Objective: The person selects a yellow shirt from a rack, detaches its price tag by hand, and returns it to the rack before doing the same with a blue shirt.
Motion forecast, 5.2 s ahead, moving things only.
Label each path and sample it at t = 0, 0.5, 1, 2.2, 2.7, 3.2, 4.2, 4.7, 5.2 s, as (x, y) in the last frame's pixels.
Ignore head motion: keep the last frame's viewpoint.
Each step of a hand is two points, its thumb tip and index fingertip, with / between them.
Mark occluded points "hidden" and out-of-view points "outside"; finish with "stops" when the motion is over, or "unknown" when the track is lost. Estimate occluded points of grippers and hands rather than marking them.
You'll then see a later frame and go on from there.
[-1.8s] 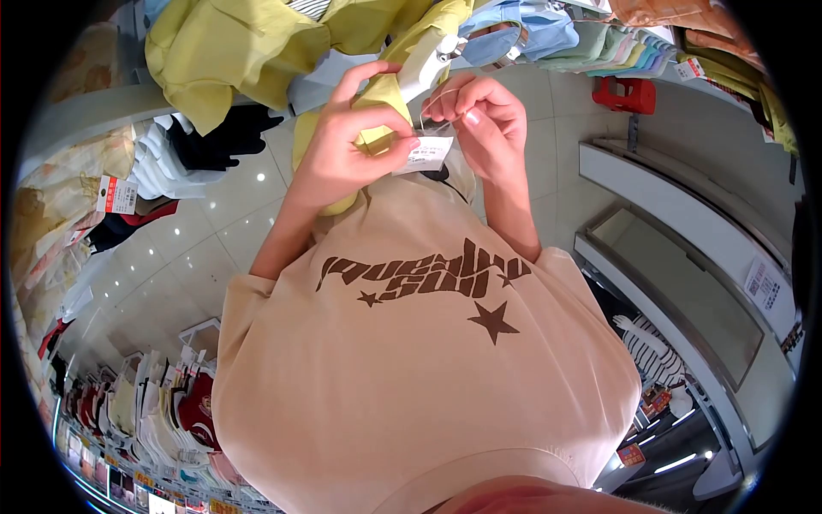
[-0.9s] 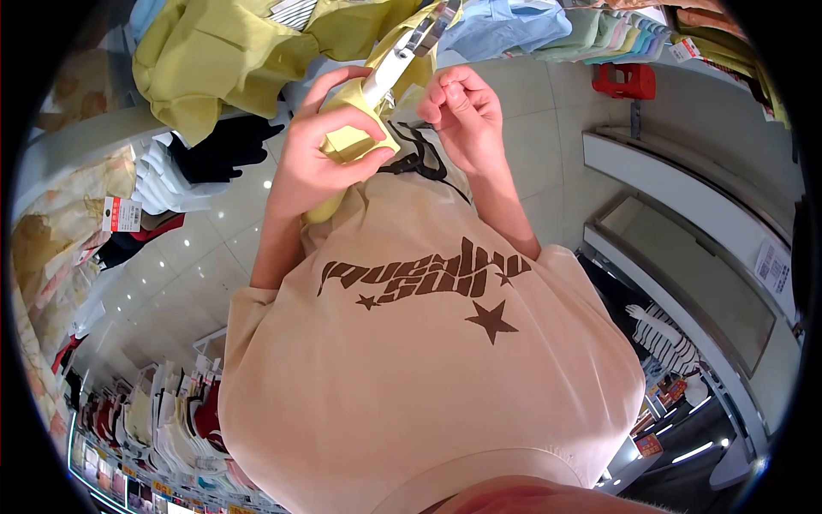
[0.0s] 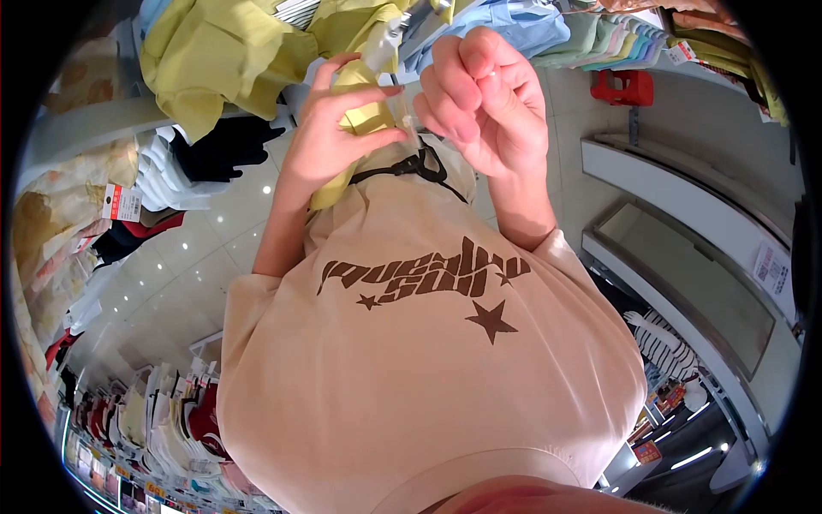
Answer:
yellow shirt on white hanger: (362, 96) (360, 104) (365, 117) (370, 100) (372, 97) (366, 96) (366, 98) (364, 106) (364, 107)
white price tag with string: (403, 109) (409, 151) (408, 177) hidden hidden hidden hidden hidden hidden
left hand: (400, 134)/(393, 94) (377, 156)/(371, 143) (371, 176)/(369, 159) (381, 123)/(379, 111) (384, 127)/(384, 115) (380, 130)/(380, 117) (383, 127)/(388, 112) (377, 134)/(382, 121) (369, 133)/(378, 121)
right hand: (498, 70)/(476, 70) (465, 107)/(458, 102) (410, 118)/(404, 114) (411, 122)/(408, 113) (410, 123)/(405, 115) (399, 122)/(392, 113) (411, 114)/(397, 109) (424, 115)/(420, 104) (396, 122)/(390, 112)

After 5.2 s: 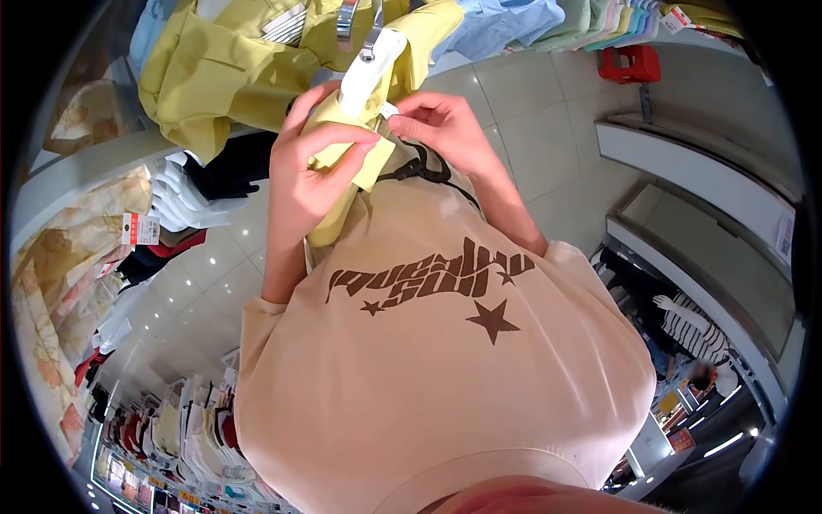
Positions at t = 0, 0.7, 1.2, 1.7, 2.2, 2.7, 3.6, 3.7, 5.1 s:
yellow shirt on white hanger: (358, 116) (390, 89) (390, 96) (393, 97) (391, 99) (385, 143) (398, 89) (398, 89) (402, 85)
right hand: (394, 126)/(388, 116) (387, 148)/(376, 139) (425, 131)/(400, 110) (402, 133)/(397, 115) (400, 130)/(392, 111) (391, 123)/(388, 104) (389, 128)/(386, 103) (388, 129)/(384, 105) (389, 132)/(381, 114)

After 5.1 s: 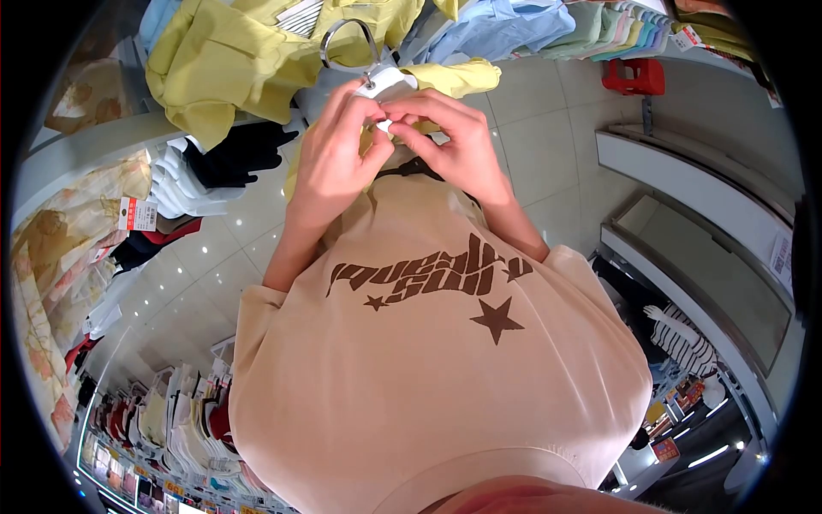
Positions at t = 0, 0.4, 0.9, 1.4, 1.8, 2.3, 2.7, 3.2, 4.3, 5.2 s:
yellow shirt on white hanger: (414, 84) (415, 87) (407, 87) (409, 86) (401, 91) (395, 106) (395, 103) (400, 103) (378, 140) (376, 149)
left hand: (381, 129)/(377, 112) (380, 128)/(379, 113) (378, 129)/(373, 118) (385, 133)/(383, 119) (369, 129)/(364, 119) (346, 121)/(340, 114) (344, 115)/(338, 107) (353, 108)/(346, 106) (376, 118)/(380, 111) (395, 128)/(391, 125)
right hand: (397, 130)/(390, 111) (399, 127)/(396, 112) (404, 130)/(402, 107) (402, 129)/(399, 109) (412, 121)/(406, 104) (419, 149)/(421, 123) (381, 145)/(390, 125) (390, 132)/(393, 112) (386, 127)/(381, 120) (421, 119)/(413, 112)

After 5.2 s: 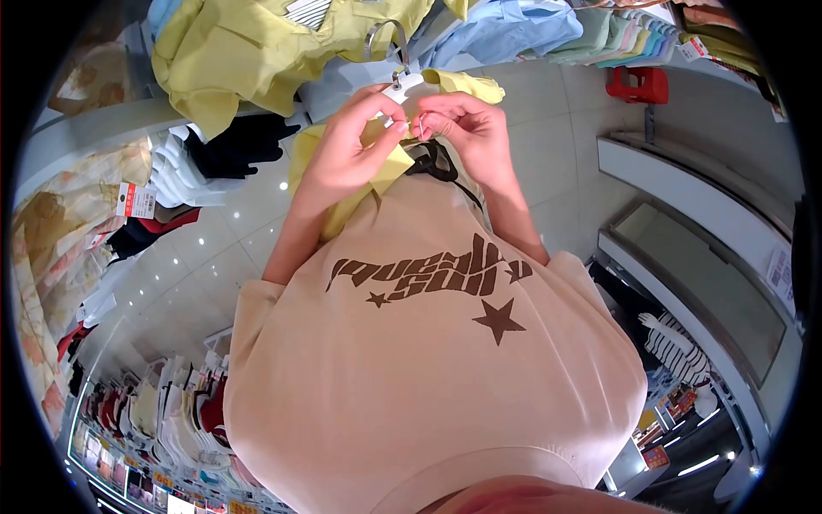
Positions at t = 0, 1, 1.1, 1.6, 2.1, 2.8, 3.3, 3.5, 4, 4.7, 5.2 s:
yellow shirt on white hanger: (383, 144) (386, 146) (388, 146) (390, 144) (390, 143) (392, 140) (396, 132) (395, 128) (438, 103) (482, 46) (538, 48)
white price tag with string: hidden hidden hidden hidden hidden hidden hidden hidden hidden (488, 62) (512, 60)
yellow shirt on white hanger: (259, 49) (259, 49) (259, 49) (259, 49) (259, 49) (259, 49) (259, 49) (259, 49) (259, 49) (259, 49) outside
left hand: (403, 124)/(399, 120) (409, 125)/(406, 121) (409, 126)/(408, 121) (410, 128)/(410, 122) (412, 125)/(408, 123) (414, 123)/(414, 122) (416, 117)/(415, 116) (415, 113)/(412, 111) (407, 118)/(407, 112) (332, 5)/outside outside
right hand: (429, 116)/(421, 108) (423, 119)/(420, 114) (423, 118)/(421, 113) (423, 119)/(422, 113) (423, 123)/(423, 119) (426, 120)/(424, 117) (428, 116)/(427, 113) (428, 111)/(428, 106) (487, 98)/(494, 54) (571, 91)/(577, 70) (588, 100)/(594, 82)

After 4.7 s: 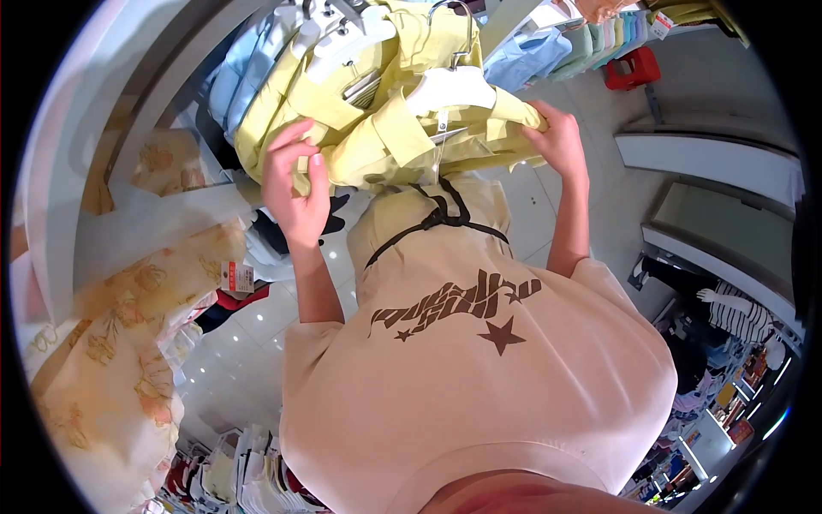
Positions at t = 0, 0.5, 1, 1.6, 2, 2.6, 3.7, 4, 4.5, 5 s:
yellow shirt on white hanger: (430, 135) (466, 117) (532, 112) (442, 117) (347, 148) (330, 141) (330, 167) stops
white price tag with string: (448, 135) (464, 125) (435, 128) (390, 134) (354, 141) (336, 148) stops
yellow shirt on white hanger: (321, 100) (346, 90) (346, 110) (412, 231) (429, 274) (399, 219) (409, 206) (399, 187) (393, 198) (382, 201)
left hand: (321, 150)/(314, 145) (307, 110)/(266, 98) (289, 148)/(265, 145) (367, 319)/(353, 304) (385, 371)/(369, 355) (368, 281)/(360, 263) (363, 272)/(349, 251) (376, 258)/(362, 237) (384, 250)/(369, 233) (361, 252)/(348, 243)
right hand: (524, 128)/(523, 106) (544, 127)/(544, 107) (602, 126)/(607, 108) (487, 91)/(478, 71) (399, 59)/(388, 34) (389, 81)/(365, 47) (512, 64)/(514, 45) (418, 211)/(403, 195) (420, 215)/(414, 212) (428, 212)/(426, 210)

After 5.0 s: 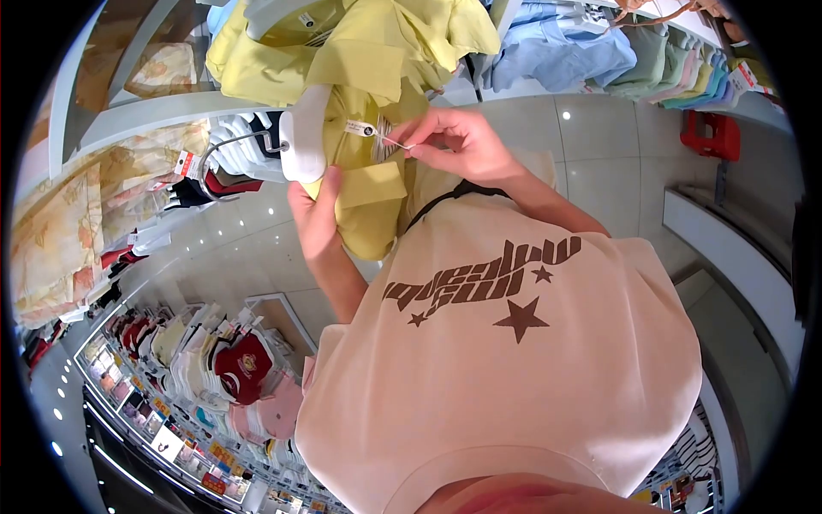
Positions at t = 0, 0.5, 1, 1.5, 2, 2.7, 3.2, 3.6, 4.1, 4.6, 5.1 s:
yellow shirt on white hanger: (372, 122) (382, 124) (379, 119) (385, 136) (391, 144) (385, 152) (393, 151) (398, 151) (396, 158) (398, 165) (400, 164)
left hand: (329, 168)/(322, 155) (363, 179)/(356, 159) (357, 176)/(346, 153) (382, 166)/(343, 139) (388, 182)/(383, 172) (394, 188)/(383, 180) (401, 183)/(395, 175) (407, 184)/(401, 176) (408, 192)/(404, 185) (405, 198)/(400, 191) (415, 200)/(409, 189)
right hand: (416, 151)/(413, 148) (415, 152)/(412, 145) (405, 154)/(394, 144) (414, 158)/(402, 152) (422, 170)/(399, 170) (406, 175)/(403, 171) (417, 177)/(423, 172) (426, 180)/(427, 175) (427, 192)/(425, 186) (424, 186)/(415, 181) (425, 194)/(426, 189)

